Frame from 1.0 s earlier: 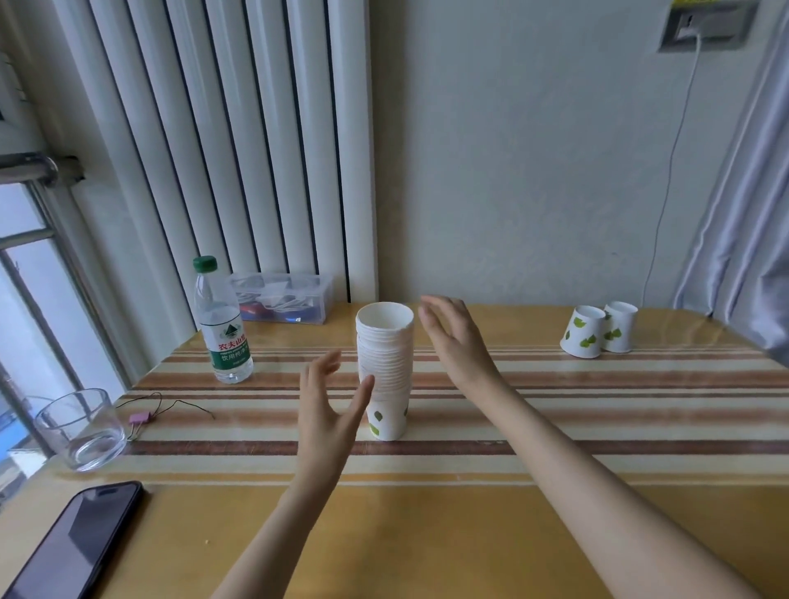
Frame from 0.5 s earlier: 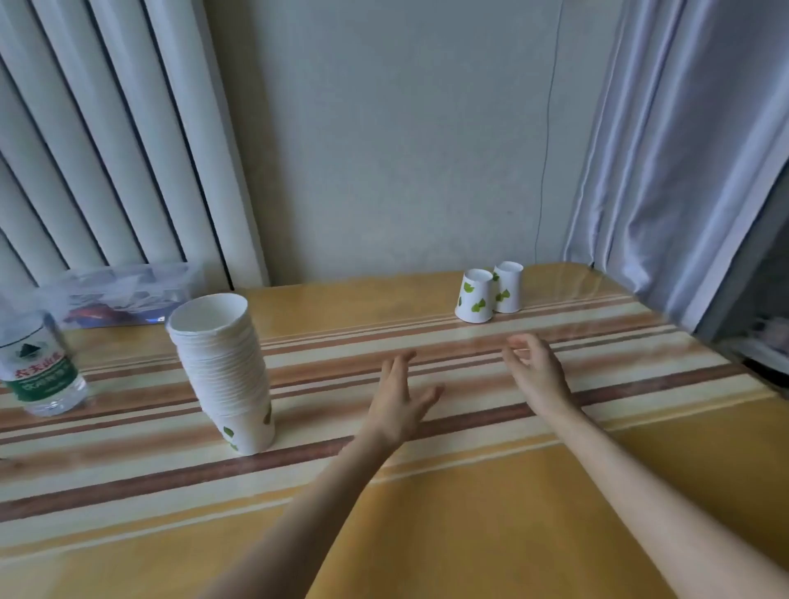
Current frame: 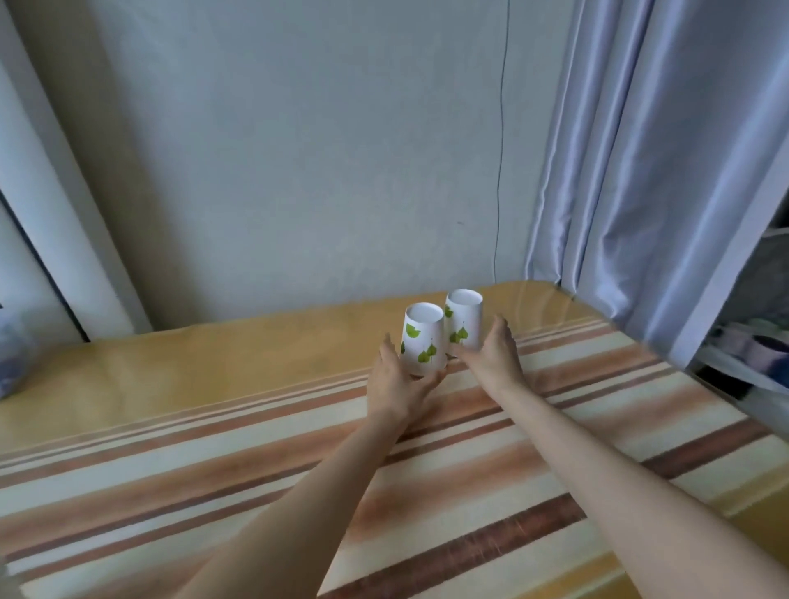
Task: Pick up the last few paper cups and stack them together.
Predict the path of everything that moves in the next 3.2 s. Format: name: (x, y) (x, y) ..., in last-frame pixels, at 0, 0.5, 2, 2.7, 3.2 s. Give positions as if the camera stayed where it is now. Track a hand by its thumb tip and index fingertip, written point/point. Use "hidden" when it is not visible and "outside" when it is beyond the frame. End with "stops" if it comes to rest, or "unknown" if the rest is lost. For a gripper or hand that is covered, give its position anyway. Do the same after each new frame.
white paper cup with green leaves: (423, 338) (406, 345) outside hidden hidden
white paper cup with green leaves: (464, 321) (452, 339) (85, 518) outside outside
left hand: (452, 369)/(386, 332) (420, 364)/(387, 344) outside outside outside
right hand: (449, 346)/(490, 317) (428, 365)/(464, 342) (123, 456)/(219, 389) outside outside

